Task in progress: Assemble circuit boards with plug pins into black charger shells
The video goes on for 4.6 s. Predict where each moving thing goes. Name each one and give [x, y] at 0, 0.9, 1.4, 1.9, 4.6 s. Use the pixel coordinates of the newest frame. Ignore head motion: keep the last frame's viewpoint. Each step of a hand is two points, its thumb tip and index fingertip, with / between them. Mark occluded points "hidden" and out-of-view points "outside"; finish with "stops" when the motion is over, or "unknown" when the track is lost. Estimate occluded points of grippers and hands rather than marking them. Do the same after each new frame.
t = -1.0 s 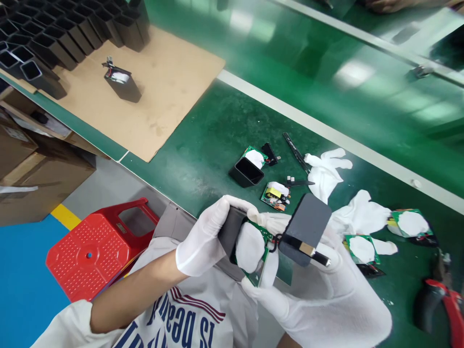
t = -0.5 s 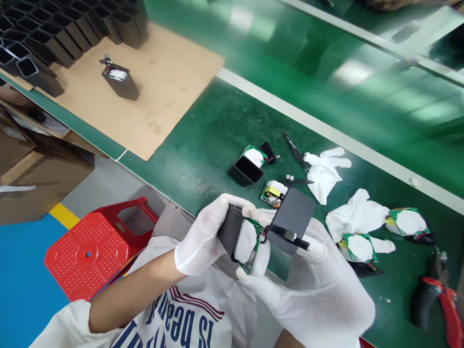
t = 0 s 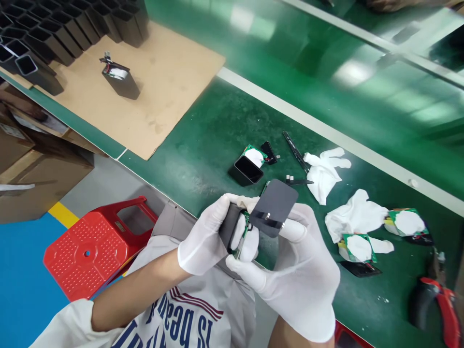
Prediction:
black charger shell: [230, 227] [227, 221] [225, 223] [229, 224] [222, 222]
green circuit board with white pad and wired black plug cap: [249, 232] [242, 226] [241, 233] [265, 260] [246, 232]
left hand: [233, 189]/[246, 208] [226, 184]/[246, 200] [224, 180]/[245, 201] [226, 185]/[241, 203] [229, 192]/[236, 202]
right hand: [226, 240]/[243, 212] [264, 218]/[246, 198] [212, 270]/[239, 209] [208, 264]/[250, 225] [217, 249]/[240, 217]

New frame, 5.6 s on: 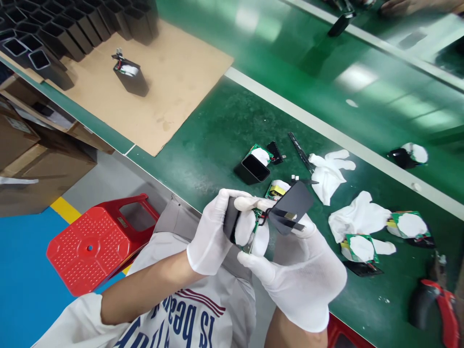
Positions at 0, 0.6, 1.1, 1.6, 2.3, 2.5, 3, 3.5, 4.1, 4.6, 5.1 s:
black charger shell: [231, 219] [232, 219] [236, 225] [236, 226] [227, 212] [223, 196] [229, 161] [224, 133] [216, 168] [216, 166] hidden
green circuit board with white pad and wired black plug cap: [256, 227] [249, 223] [252, 230] [260, 234] [275, 243] [318, 242] [293, 219] [251, 211] [248, 209] [268, 215] [330, 224]
left hand: [238, 191]/[243, 201] [231, 180]/[251, 202] [229, 184]/[259, 203] [236, 187]/[251, 204] [211, 180]/[224, 197] [213, 164]/[225, 178] [226, 191]/[230, 168] [227, 165]/[227, 143] [230, 181]/[224, 150] [230, 181]/[221, 148] [266, 184]/[260, 158]
right hand: [225, 243]/[252, 214] [222, 239]/[246, 204] [273, 231]/[250, 195] unknown

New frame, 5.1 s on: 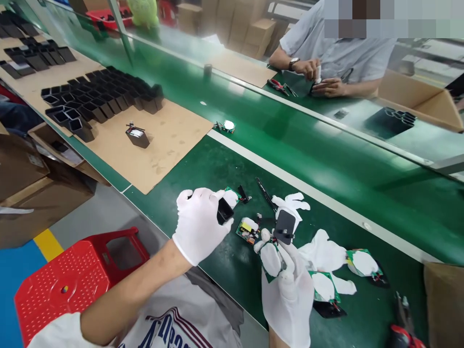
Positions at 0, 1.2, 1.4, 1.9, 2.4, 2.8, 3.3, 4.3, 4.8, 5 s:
black charger shell: [224, 211] [218, 252] [220, 252] [227, 256] [224, 257] [223, 259] [221, 260] [227, 260] [222, 268] [220, 265]
green circuit board with white pad and wired black plug cap: [274, 253] [281, 292] [283, 301] [257, 278] [247, 271] [242, 272] [241, 270] [274, 278] [258, 276] [253, 275]
left hand: [231, 218]/[225, 197] [242, 256]/[222, 233] [237, 246]/[228, 233] [245, 256]/[244, 233] unknown

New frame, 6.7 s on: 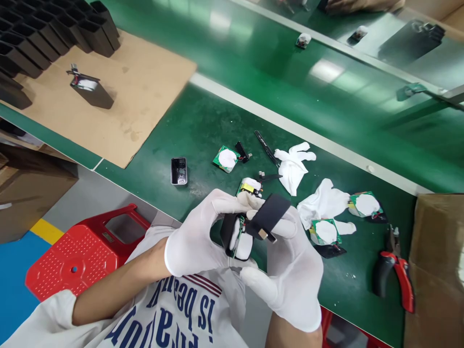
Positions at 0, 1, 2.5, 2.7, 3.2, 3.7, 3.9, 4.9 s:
black charger shell: [230, 233] [230, 235] [230, 236] [230, 233] [229, 233] [228, 235] [229, 237] [280, 230]
green circuit board with white pad and wired black plug cap: [245, 235] hidden [244, 237] [243, 234] [244, 235] [262, 257] [259, 253] hidden
left hand: [254, 272]/[251, 210] [265, 275]/[261, 223] [254, 278]/[251, 213] [254, 280]/[249, 210] [253, 268]/[247, 214] [253, 271]/[249, 218] [263, 276]/[250, 236] [328, 273]/[355, 215]

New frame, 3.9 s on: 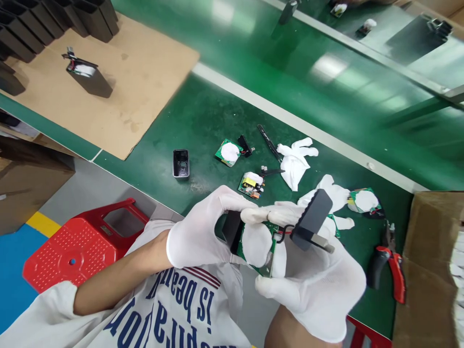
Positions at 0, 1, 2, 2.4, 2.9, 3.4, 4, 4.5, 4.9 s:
black charger shell: [233, 230] [291, 222] [273, 225] [272, 222] [271, 221] [266, 213] [265, 227] [264, 235] [258, 230]
green circuit board with white pad and wired black plug cap: [267, 245] hidden hidden [351, 270] [331, 249] [310, 227] [345, 268] [328, 278] [319, 269]
left hand: [267, 269]/[255, 229] [339, 265]/[374, 206] [330, 260]/[328, 252] [358, 298]/[356, 230] [324, 260]/[354, 215] [327, 284]/[315, 195] [328, 302]/[312, 225] [310, 267]/[278, 245] [293, 255]/[278, 234]

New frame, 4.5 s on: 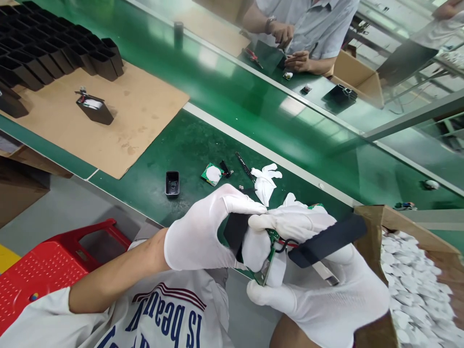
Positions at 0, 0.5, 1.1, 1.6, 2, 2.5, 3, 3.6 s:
black charger shell: [235, 234] [232, 232] [229, 229] [228, 228] [230, 229] [221, 223] [207, 231] [219, 243]
green circuit board with white pad and wired black plug cap: [267, 251] [261, 245] [256, 239] [250, 235] [244, 232] [230, 223] [237, 241] [248, 254]
left hand: [265, 254]/[244, 239] [256, 249]/[244, 232] [256, 254]/[247, 228] [265, 249]/[253, 238] [260, 259]/[252, 214] [245, 249]/[234, 204] [224, 256]/[223, 217] [240, 270]/[243, 231]
right hand: [227, 278]/[264, 227] [224, 270]/[262, 222] [226, 264]/[264, 223] [220, 248]/[252, 228] [252, 215]/[257, 203] [222, 233]/[240, 211] [214, 251]/[238, 223] [219, 277]/[247, 232]

